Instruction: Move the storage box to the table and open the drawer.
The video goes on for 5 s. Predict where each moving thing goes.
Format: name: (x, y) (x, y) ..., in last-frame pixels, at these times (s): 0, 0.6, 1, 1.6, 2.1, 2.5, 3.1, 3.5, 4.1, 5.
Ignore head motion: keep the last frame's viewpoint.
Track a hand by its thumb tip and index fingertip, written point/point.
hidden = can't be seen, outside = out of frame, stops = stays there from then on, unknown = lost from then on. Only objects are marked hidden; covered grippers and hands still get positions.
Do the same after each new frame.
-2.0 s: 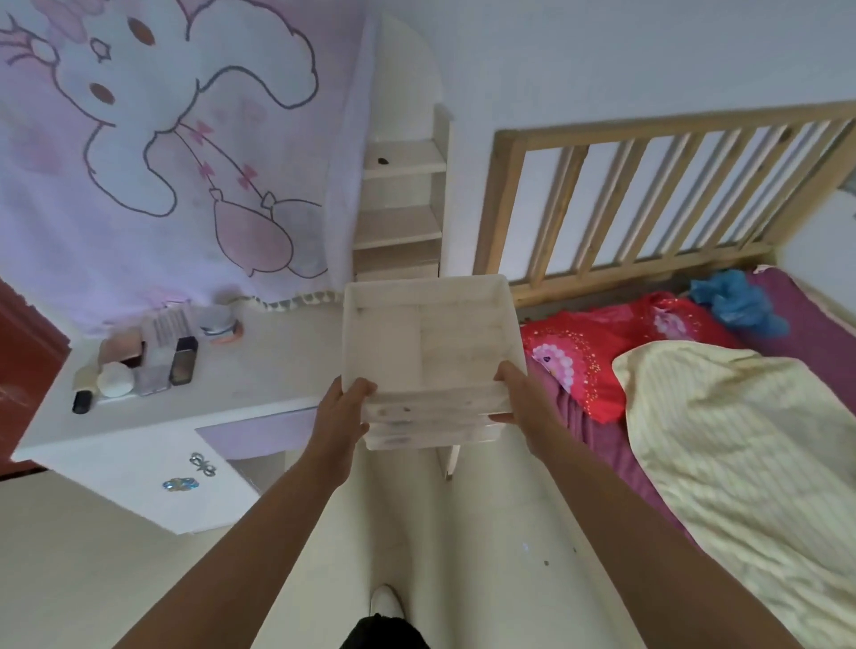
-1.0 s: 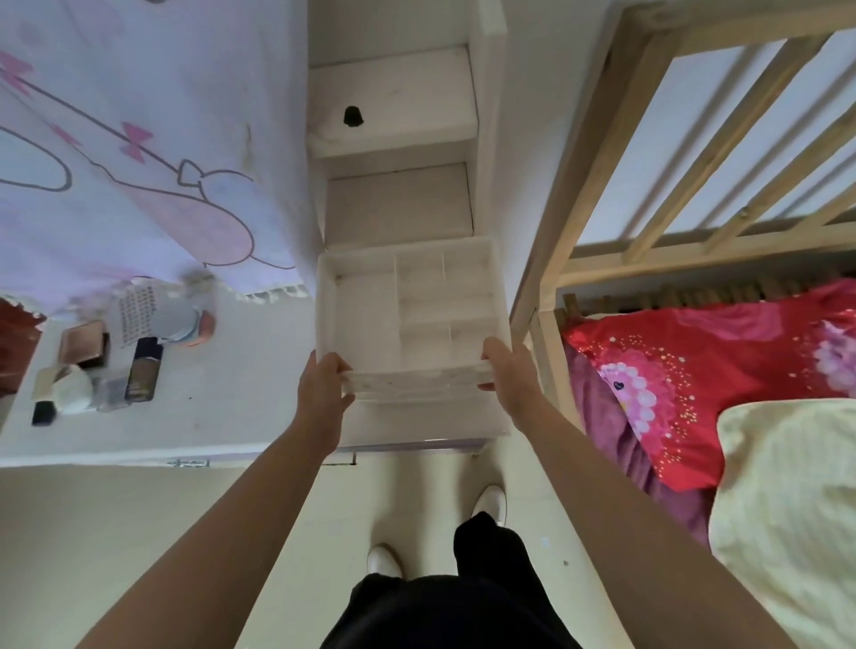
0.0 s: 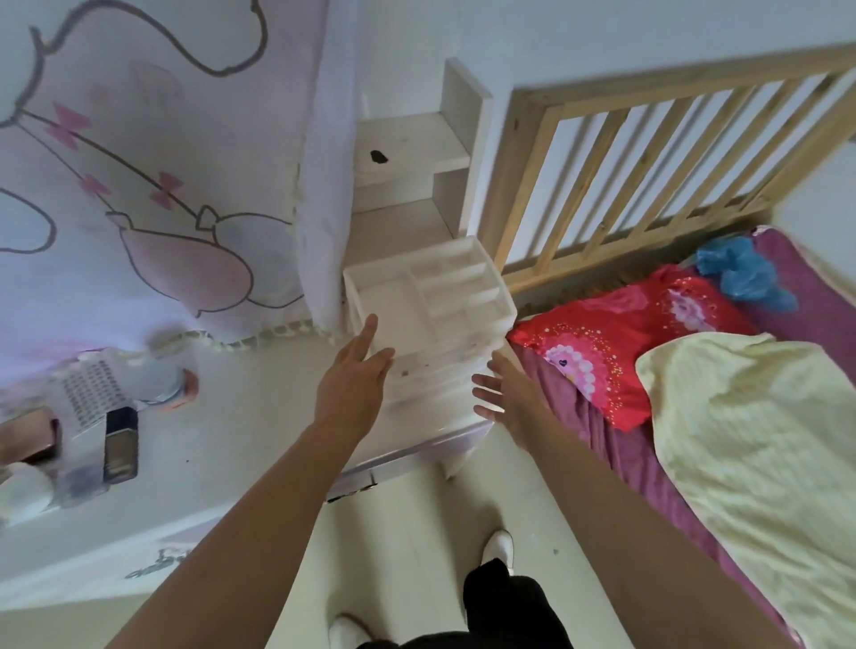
clear top drawer: (444, 356) (449, 357) (455, 363) (456, 388) (446, 380) (450, 378) (456, 387) (461, 387) (465, 384) (466, 375)
yellow makeup brushes: hidden (450, 354) (455, 359) (439, 389) (427, 376) (433, 378) (432, 424) (434, 412) (455, 371) (286, 361)
left hand: (387, 359)/(390, 355) (391, 359)/(392, 352) (391, 359)/(392, 352) (394, 386)/(387, 333) (404, 402)/(394, 393) (403, 404)/(396, 397) (402, 390)/(391, 395) (396, 385)/(395, 394) (378, 379)/(399, 397) (248, 409)/(242, 387)
right hand: (491, 357)/(482, 365) (464, 340)/(462, 360) (465, 370)/(469, 378) (487, 391)/(533, 352) (460, 386)/(443, 363) (463, 381)/(460, 372) (443, 408)/(466, 411) (441, 406)/(483, 409) (447, 384)/(482, 383) (290, 365)/(295, 362)

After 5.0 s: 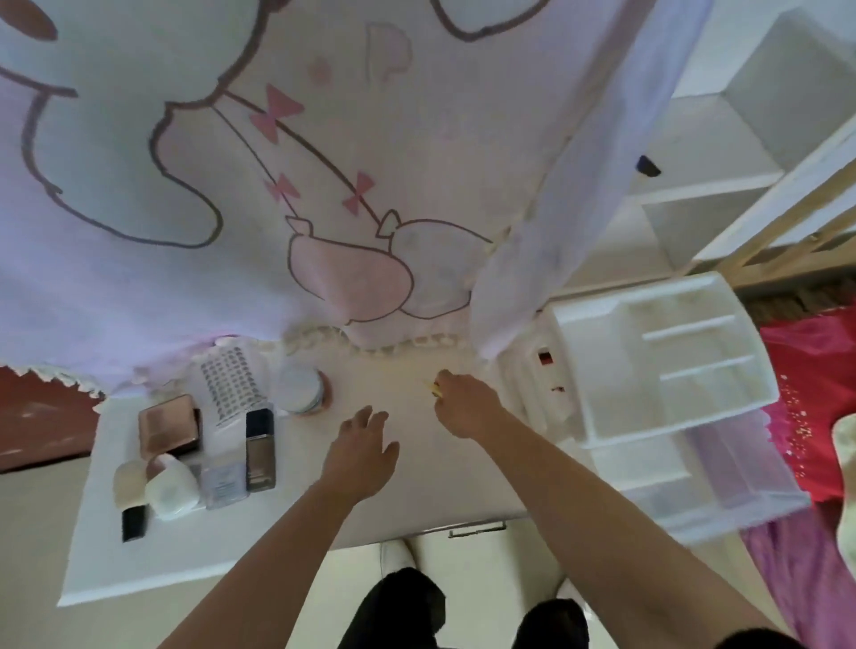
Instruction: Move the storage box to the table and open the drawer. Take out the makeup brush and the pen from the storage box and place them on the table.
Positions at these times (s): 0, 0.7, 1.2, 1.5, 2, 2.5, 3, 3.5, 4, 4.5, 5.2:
clear top drawer: (716, 475) (716, 475) (716, 475) (716, 475) (682, 447) (646, 412) (636, 409) stops
clear middle drawer: hidden hidden hidden hidden hidden (656, 440) (654, 435) (657, 482) (647, 474) stops
yellow makeup brushes: (437, 389) (443, 362) (458, 375) stops
black and red makeup pens: hidden hidden hidden hidden hidden hidden hidden (647, 458) (658, 508) (635, 506) (628, 502)
left hand: (395, 440)/(384, 408) (400, 454)/(402, 405) (422, 351)/(406, 326) (611, 429)/(584, 370) (689, 456)/(630, 391) (584, 441)/(599, 398) (591, 426)/(616, 385) (594, 426)/(612, 385) (579, 427)/(602, 388) (610, 484)/(541, 442) (598, 467)/(584, 497)
right hand: (443, 395)/(444, 389) (443, 387)/(466, 358) (492, 323)/(489, 322) (678, 374)/(718, 342) (765, 438)/(736, 444) (748, 413)/(691, 413) (677, 437)/(647, 431) (663, 516)/(665, 518) (719, 503)/(761, 505) (655, 540)/(632, 473) (650, 522)/(641, 501)

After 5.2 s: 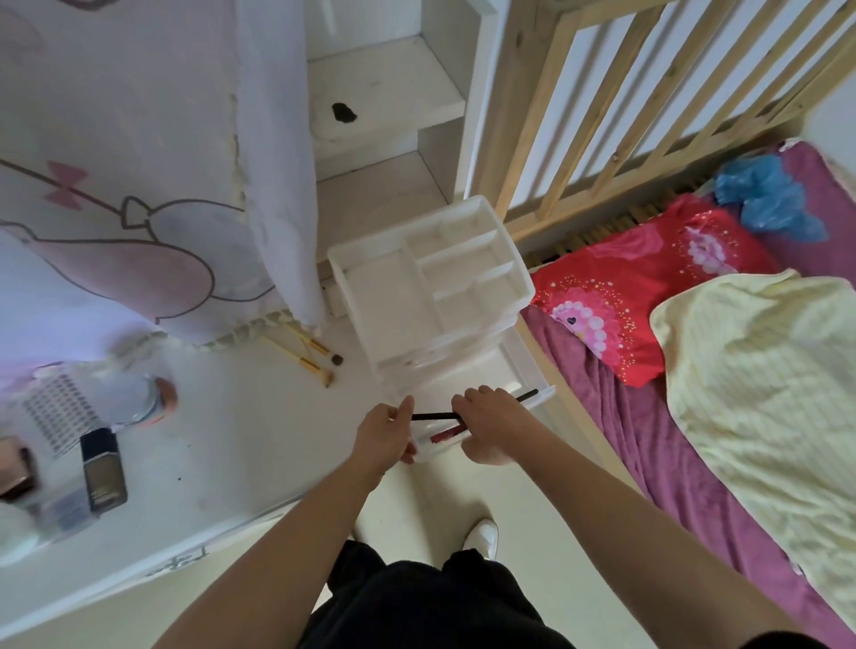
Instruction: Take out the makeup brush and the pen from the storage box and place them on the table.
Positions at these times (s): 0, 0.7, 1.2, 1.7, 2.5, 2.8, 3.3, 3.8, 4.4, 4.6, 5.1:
clear middle drawer: (465, 392) (465, 393) (456, 401) (472, 392) (472, 392) (472, 392) (472, 392) (469, 394) (449, 353) stops
black and red makeup pens: (455, 420) (475, 416) (473, 392) (297, 394) (283, 375) stops
left hand: (411, 396)/(407, 425) (409, 394)/(408, 430) (377, 384)/(395, 418) (248, 426)/(252, 426) (223, 458)/(237, 413) (214, 416)/(213, 396) (301, 370)/(291, 345) (393, 367)/(384, 325) (398, 386)/(381, 340) (403, 394)/(377, 346) (383, 384)/(379, 350)
right hand: (469, 432)/(464, 416) (474, 438)/(480, 408) (449, 408)/(500, 410) (289, 402)/(310, 403) (276, 396)/(290, 377) (269, 378)/(281, 358) (394, 382)/(404, 401) (478, 392)/(467, 402) (455, 384)/(454, 360) (463, 381)/(454, 378) (465, 379)/(453, 383)

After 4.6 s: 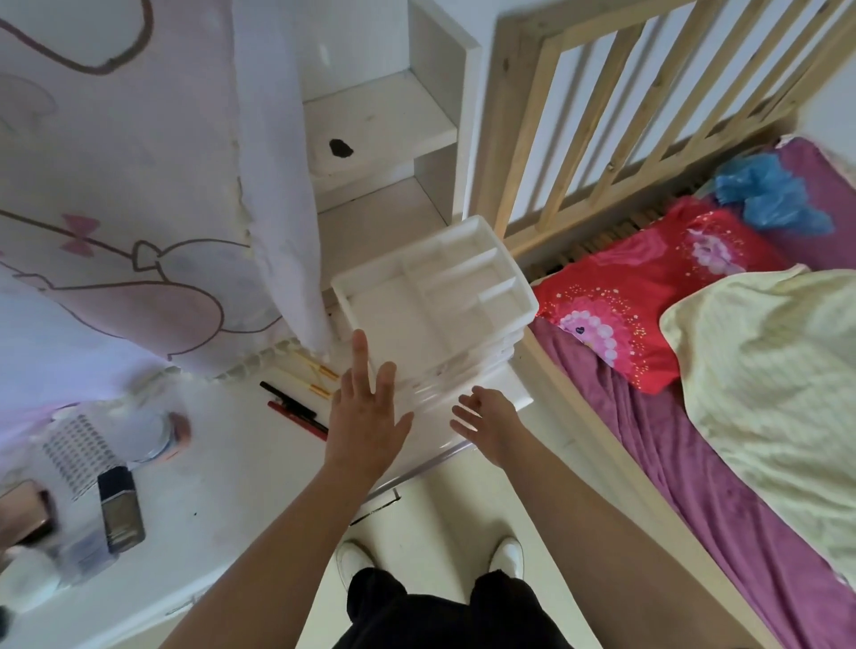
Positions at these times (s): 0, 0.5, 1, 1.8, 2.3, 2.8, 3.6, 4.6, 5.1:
clear bottom drawer: (456, 385) (458, 395) (467, 417) stops
small white bottle with black ends: hidden hidden (415, 434) (418, 436) (418, 435) (406, 430) (385, 421) (259, 474) (257, 468)
peach bottle with black cap: hidden hidden (437, 423) (440, 434) (442, 441) (492, 407) (488, 424) (296, 435) (298, 441)
small pink lip gloss tube: hidden (429, 404) (450, 447) (447, 448) hidden hidden (471, 441) (286, 453) (293, 454)
left hand: (414, 417)/(386, 370) (394, 407)/(388, 373) (389, 411)/(386, 369) (390, 473)/(415, 432) (385, 476)/(413, 430) (425, 447)/(415, 423) (392, 438)/(384, 435) (239, 480)/(230, 478) (253, 481)/(224, 464)
right hand: (473, 399)/(465, 397) (475, 397)/(464, 402) (477, 434)/(480, 444) (466, 417)/(443, 402) (430, 453)/(442, 432) (472, 410)/(496, 411) (462, 407)/(457, 439) (293, 458)/(295, 430) (344, 445)/(341, 423)

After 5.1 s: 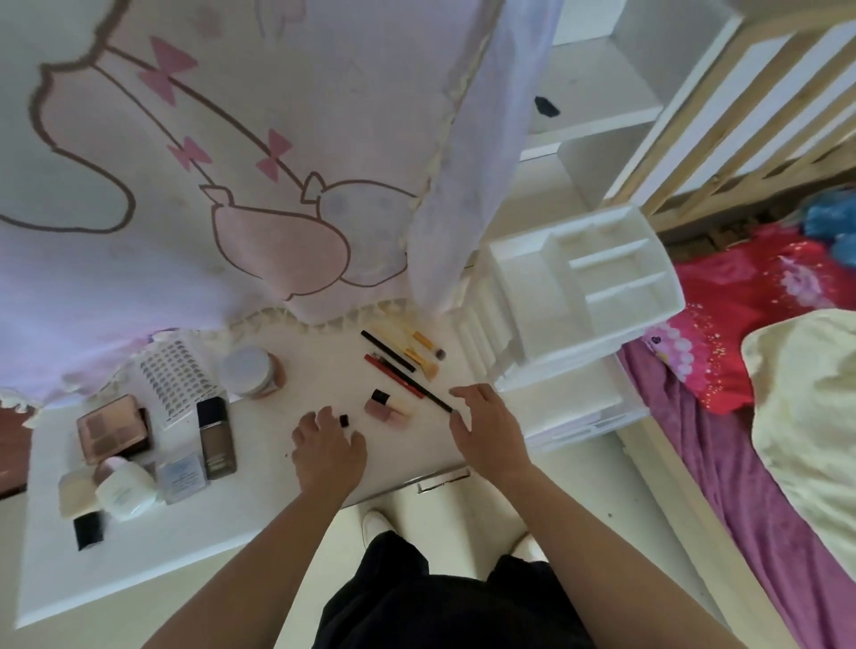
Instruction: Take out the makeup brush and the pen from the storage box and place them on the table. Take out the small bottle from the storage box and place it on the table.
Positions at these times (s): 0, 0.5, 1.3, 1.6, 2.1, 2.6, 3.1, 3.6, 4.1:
clear bottom drawer: (575, 408) (571, 407) (568, 373) (566, 373) (566, 373) hidden hidden hidden hidden
small white bottle with black ends: (340, 422) (323, 404) (323, 404) (323, 404) (323, 404) (340, 422) (322, 412) (345, 383) (337, 397)
peach bottle with black cap: (391, 403) (391, 403) (391, 403) (391, 403) (388, 401) (385, 399) (402, 369) (401, 362) (401, 362)
small pink lip gloss tube: (385, 413) (385, 413) (385, 413) (385, 413) (383, 412) (381, 411) (389, 377) hidden hidden
left hand: (355, 432)/(324, 412) (494, 427)/(480, 448) (463, 359)/(488, 394) (465, 348)/(502, 380) (401, 351)/(393, 361) (315, 437)/(330, 402) (309, 418)/(309, 401) (329, 382)/(323, 369) (324, 388)/(325, 383)
right hand: (456, 413)/(451, 390) (615, 425)/(634, 439) (597, 370)/(605, 369) (589, 371)/(596, 368) (529, 415)/(526, 414) (393, 430)/(386, 417) (377, 407)/(375, 383) (358, 361)/(358, 376) (367, 384)/(377, 382)

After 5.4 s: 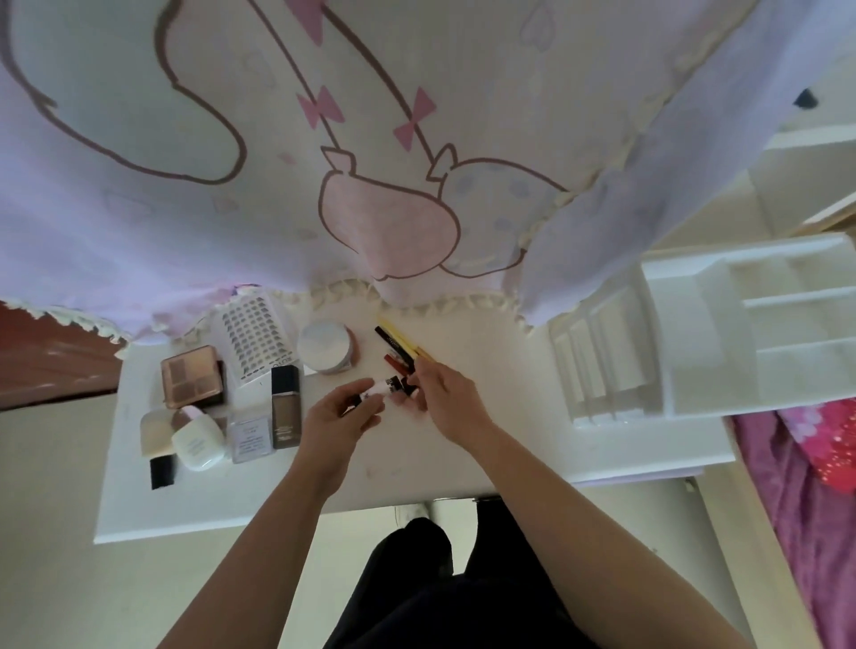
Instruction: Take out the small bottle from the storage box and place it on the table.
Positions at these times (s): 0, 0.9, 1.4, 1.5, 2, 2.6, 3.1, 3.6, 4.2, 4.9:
black and red makeup pens: (400, 359) (431, 401) stops
small white bottle with black ends: (377, 391) (423, 400) (443, 405) (448, 405) (481, 397) (508, 378) (518, 353) (515, 346) stops
small black applicator cap: hidden hidden hidden hidden (370, 386) (429, 386) (465, 347) (485, 343) stops
small pink lip gloss tube: (400, 399) (404, 401) (404, 401) (404, 401) (404, 401) (404, 401) (404, 401) (404, 401) (399, 408) (394, 417)
left hand: (378, 400)/(375, 384) (404, 376)/(414, 398) (400, 378)/(409, 404) (404, 377)/(412, 405) (362, 357)/(376, 380) (422, 392)/(440, 387) (475, 353)/(466, 347) (485, 351)/(483, 340) (426, 360)/(423, 347) (375, 403)/(379, 406)
right hand: (420, 363)/(413, 389) (443, 389)/(438, 399) (443, 417)/(444, 394) (445, 402)/(442, 388) (487, 395)/(475, 393) (506, 390)/(497, 379) (508, 359)/(514, 349) (508, 352)/(515, 343) (507, 380)/(529, 366) (400, 432)/(404, 415)

